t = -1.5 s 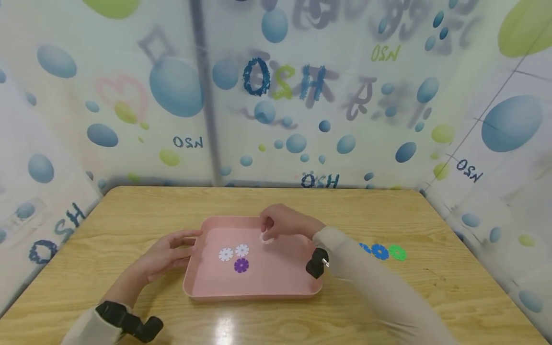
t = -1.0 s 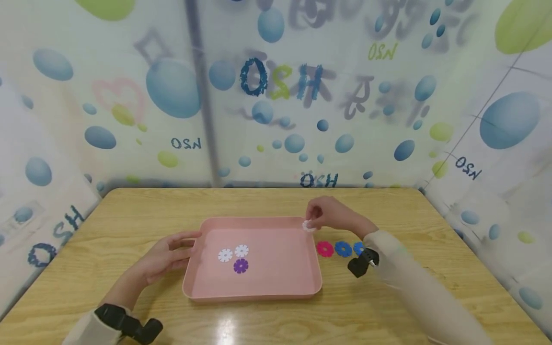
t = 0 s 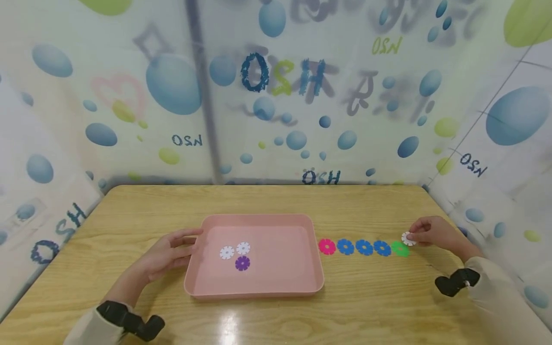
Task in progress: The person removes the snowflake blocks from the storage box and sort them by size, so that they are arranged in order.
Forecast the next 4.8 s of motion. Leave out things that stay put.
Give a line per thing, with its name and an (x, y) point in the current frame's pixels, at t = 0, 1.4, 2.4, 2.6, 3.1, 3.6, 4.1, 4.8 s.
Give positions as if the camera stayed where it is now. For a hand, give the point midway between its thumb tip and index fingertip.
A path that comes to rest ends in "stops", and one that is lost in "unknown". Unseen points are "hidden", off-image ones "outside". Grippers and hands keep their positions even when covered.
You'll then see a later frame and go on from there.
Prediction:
small white snowflake block: (408, 239) (416, 248) stops
right hand: (404, 237) (403, 236) (296, 234) (274, 236) (246, 248) (239, 247) (239, 248) (240, 244)

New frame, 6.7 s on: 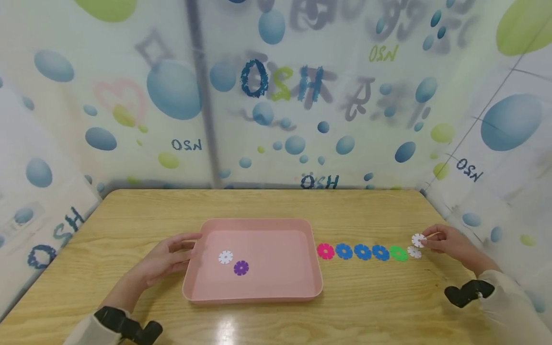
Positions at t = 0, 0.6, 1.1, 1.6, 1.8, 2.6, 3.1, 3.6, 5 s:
small white snowflake block: (418, 240) (428, 250) stops
right hand: (416, 239) (428, 248) (428, 248) (399, 233) (376, 228) (287, 239) (250, 253) (235, 268) (234, 264)

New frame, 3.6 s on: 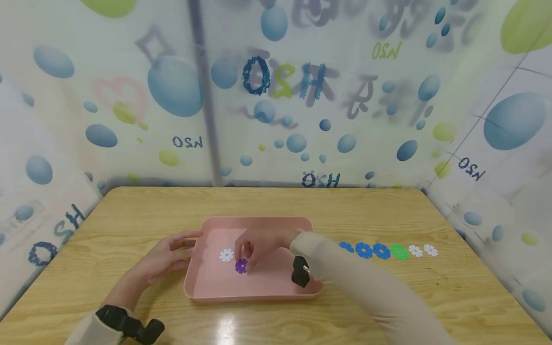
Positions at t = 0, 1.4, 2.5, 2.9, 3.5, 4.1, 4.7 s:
small purple snowflake block: (241, 266) (242, 263) (313, 222) (357, 227) (418, 237) (446, 247) (445, 249)
right hand: (237, 266) (235, 263) (310, 221) (353, 227) (414, 235) (443, 244) (443, 249)

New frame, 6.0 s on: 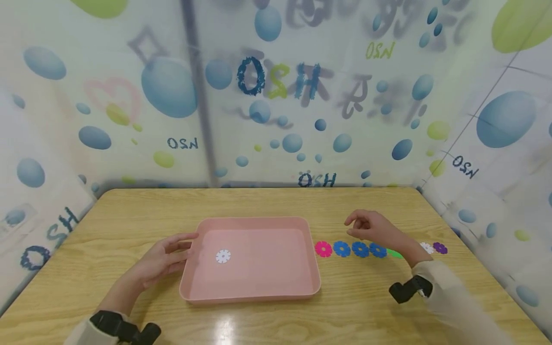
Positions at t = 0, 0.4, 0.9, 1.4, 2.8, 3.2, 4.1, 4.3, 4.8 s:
small white snowflake block: (223, 256) (223, 256) (223, 256) (223, 256) (222, 255) (238, 243) (347, 219) (378, 222) (434, 234)
right hand: (342, 230) (295, 236) (246, 247) (222, 252) (218, 253) (232, 239) (344, 217) (375, 220) (433, 232)

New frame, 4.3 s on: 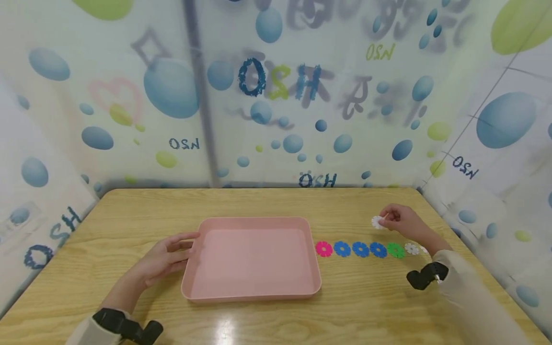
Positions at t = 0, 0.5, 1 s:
small white snowflake block: (378, 222) (434, 234) hidden
right hand: (375, 220) (433, 233) unknown

